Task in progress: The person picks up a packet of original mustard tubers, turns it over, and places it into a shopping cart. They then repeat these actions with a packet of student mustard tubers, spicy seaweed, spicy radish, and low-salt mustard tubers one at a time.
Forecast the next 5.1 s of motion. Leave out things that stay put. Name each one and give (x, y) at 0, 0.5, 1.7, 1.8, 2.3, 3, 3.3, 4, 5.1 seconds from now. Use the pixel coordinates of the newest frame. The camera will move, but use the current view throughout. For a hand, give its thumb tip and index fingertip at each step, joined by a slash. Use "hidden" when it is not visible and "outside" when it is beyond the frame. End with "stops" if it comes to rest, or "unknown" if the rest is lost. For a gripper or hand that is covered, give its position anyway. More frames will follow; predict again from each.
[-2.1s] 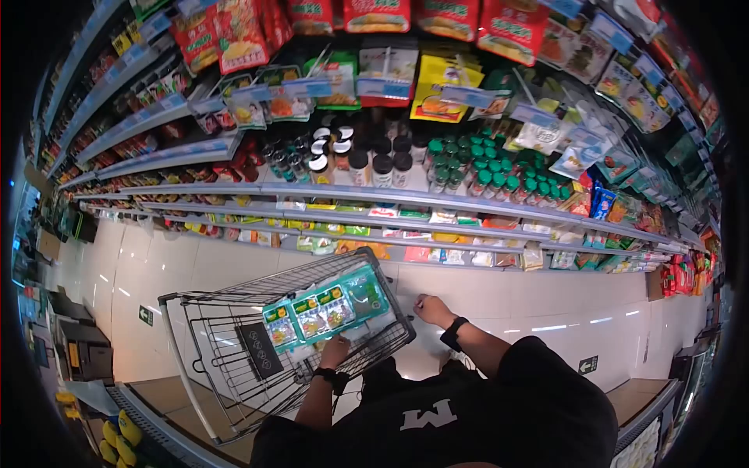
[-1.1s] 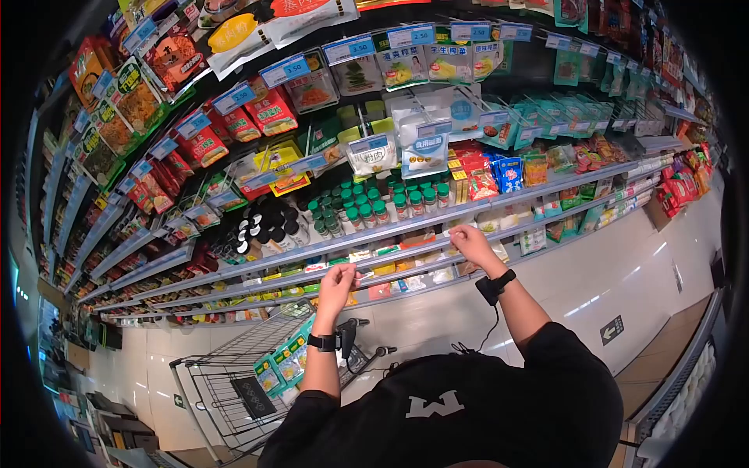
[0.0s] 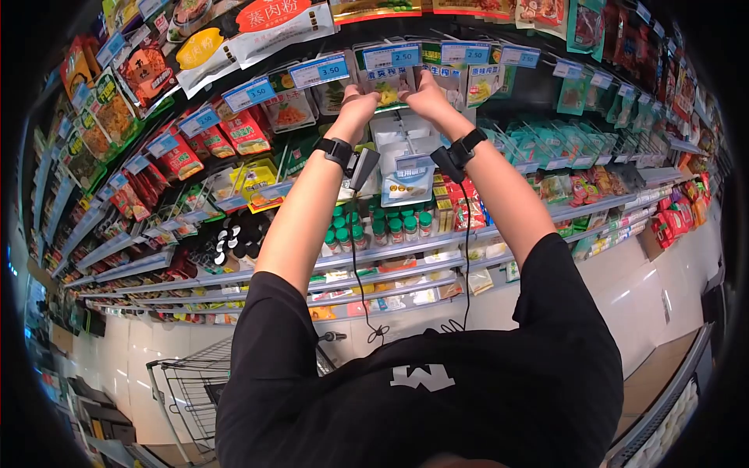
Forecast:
white spicy seaweed packet: (332, 96) (332, 96) (348, 107) (335, 116) (337, 122) (337, 91) (345, 90) (343, 103) (341, 276)
left hand: (380, 93)/(362, 88) (382, 91)/(367, 90) (337, 136)/(322, 125) (320, 149)/(307, 138) (314, 149)/(303, 138) (329, 110)/(321, 103) (332, 105)/(325, 106) (324, 104)/(318, 101) (319, 300)/(318, 288)
right hand: (401, 93)/(414, 77) (406, 96)/(419, 77) (344, 130)/(358, 108) (337, 139)/(350, 118) (327, 147)/(343, 122) (336, 110)/(351, 95) (348, 98)/(365, 89) (341, 97)/(341, 95) (361, 284)/(350, 283)

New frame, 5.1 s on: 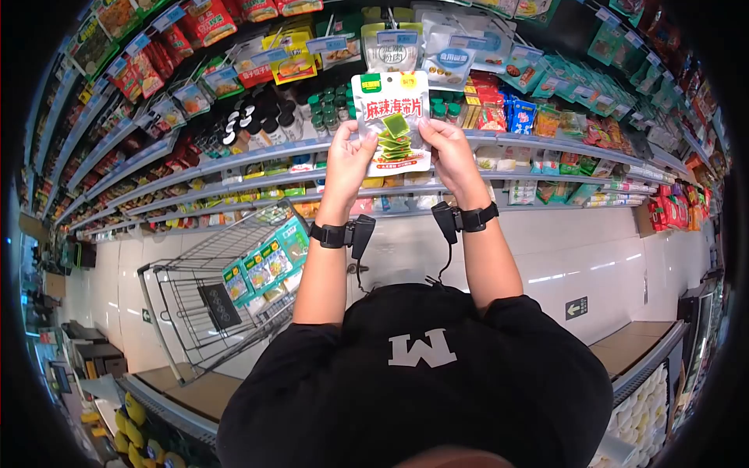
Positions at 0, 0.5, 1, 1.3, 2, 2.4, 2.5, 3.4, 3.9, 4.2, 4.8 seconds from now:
white spicy seaweed packet: (392, 122) (383, 188) (323, 213) (260, 225) (232, 224) (221, 231) (224, 233) (267, 235) (282, 245) (288, 245) (293, 242)
left hand: (375, 134)/(372, 126) (369, 204)/(363, 194) (308, 233)/(308, 223) (250, 244)/(251, 234) (212, 240)/(226, 238) (201, 250)/(215, 250) (207, 251)/(220, 251) (267, 249)/(266, 245) (273, 254)/(271, 253) (281, 253)/(282, 253) (288, 249)/(284, 250)
right hand: (422, 121)/(408, 122) (412, 180)/(397, 184) (344, 209)/(339, 216) (273, 226)/(280, 204) (233, 228)/(232, 224) (229, 223)/(223, 225) (231, 228)/(226, 229) (270, 246)/(275, 236) (281, 241)/(280, 242) (288, 240)/(290, 240) (297, 241)/(303, 235)

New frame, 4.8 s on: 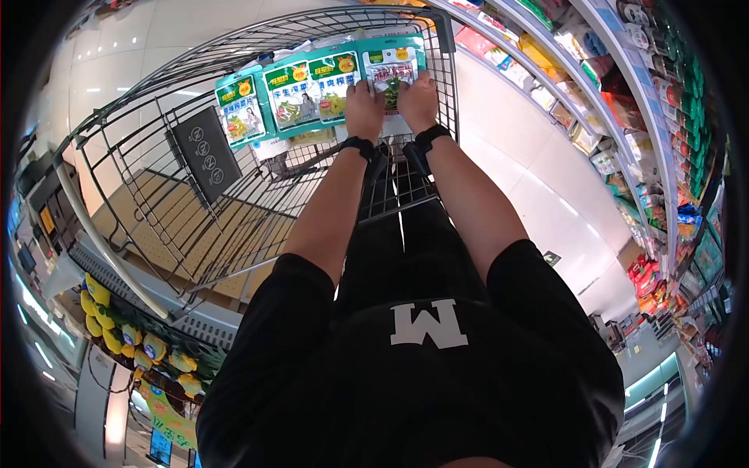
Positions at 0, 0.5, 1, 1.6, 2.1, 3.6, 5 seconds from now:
wire shopping cart: (258, 146) (258, 146) (247, 157) (202, 145) (165, 157) (157, 347) (157, 347)
left hand: (381, 92)/(369, 87) (369, 131)/(360, 124) (319, 251)/(311, 239) (260, 232)/(256, 223) (236, 213)/(233, 206) unknown
right hand: (404, 85)/(420, 77) (423, 109)/(427, 90) (453, 148)/(456, 147) (391, 145)/(391, 141) (511, 175)/(504, 172) unknown

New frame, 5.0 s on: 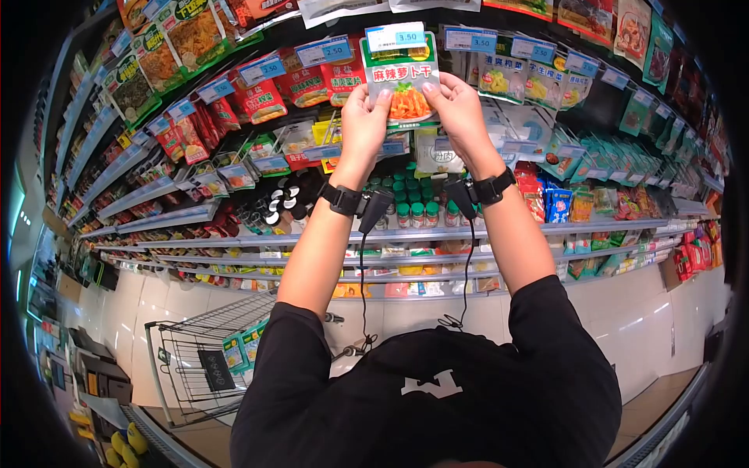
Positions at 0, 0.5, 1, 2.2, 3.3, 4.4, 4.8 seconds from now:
green and white spicy radish packet: (401, 82) (364, 152) (276, 239) (236, 251) (258, 261) (209, 321) (216, 346)
left hand: (389, 92)/(386, 84) (330, 162)/(343, 157) (242, 254)/(256, 249) (225, 284)/(221, 270) (231, 276)/(245, 278) (199, 334)/(197, 331) (206, 350)/(204, 351)
right hand: (426, 84)/(425, 74) (387, 154)/(383, 149) (286, 239)/(282, 238) (243, 247)/(234, 248) (270, 245)/(258, 251) (202, 318)/(201, 320) (211, 350)/(218, 342)

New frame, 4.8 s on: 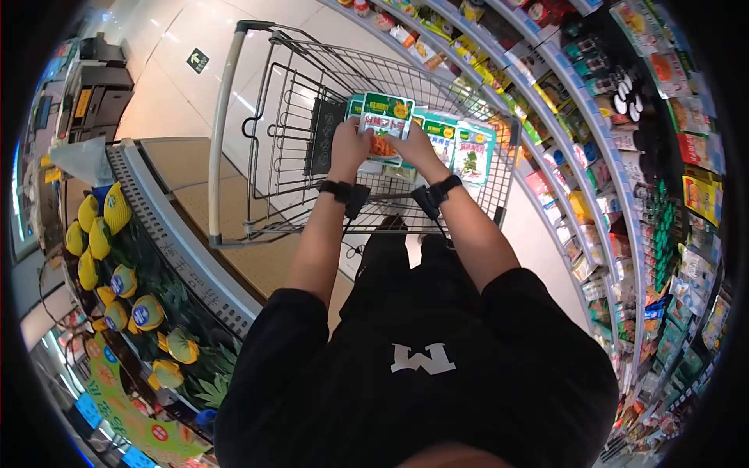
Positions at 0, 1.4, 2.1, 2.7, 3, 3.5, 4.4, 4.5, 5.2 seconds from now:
green and white spicy radish packet: (384, 126) (461, 109) stops
wire shopping cart: (351, 140) (351, 140) (351, 140) (351, 140) (366, 138) (390, 144) (454, 123) (459, 123) (613, 255)
left hand: (370, 129)/(359, 125) (417, 208)/(412, 205) (546, 264)/(543, 256) (461, 240)/(454, 251) (398, 218)/(400, 219) (402, 215)/(395, 214) (416, 184)/(414, 181) (418, 182)/(414, 179) (602, 255)/(592, 254)
right hand: (385, 138)/(399, 128) (493, 221)/(492, 216) (585, 300)/(583, 299) (598, 289)/(596, 284) (528, 258)/(529, 241) (494, 240)/(493, 237) (505, 231)/(503, 231) (506, 232)/(504, 232) (654, 270)/(653, 264)

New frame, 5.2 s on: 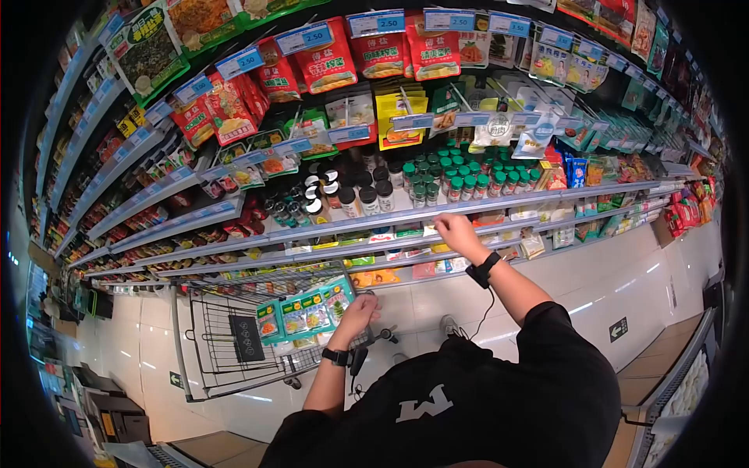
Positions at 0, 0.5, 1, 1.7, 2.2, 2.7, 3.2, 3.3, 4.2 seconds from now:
red low-salt mustard tuber packet: (435, 53) (435, 53) (433, 50) (458, 65) (443, 152) (423, 204) (415, 216) (415, 215) (427, 192)
left hand: (374, 298)/(379, 302) (451, 118)/(439, 106) (426, 59)/(407, 55) (440, 65)/(435, 64) (417, 159)/(422, 156) (397, 202)/(404, 207) (386, 215)/(396, 221) (384, 214)/(396, 218) (397, 191)/(407, 196)
right hand: (439, 222)/(436, 221) (488, 83)/(483, 76) (451, 59)/(458, 50) (479, 67)/(474, 65) (468, 146)/(455, 148) (448, 197)/(436, 198) (439, 212)/(429, 211) (439, 211)/(428, 211) (451, 185)/(438, 186)

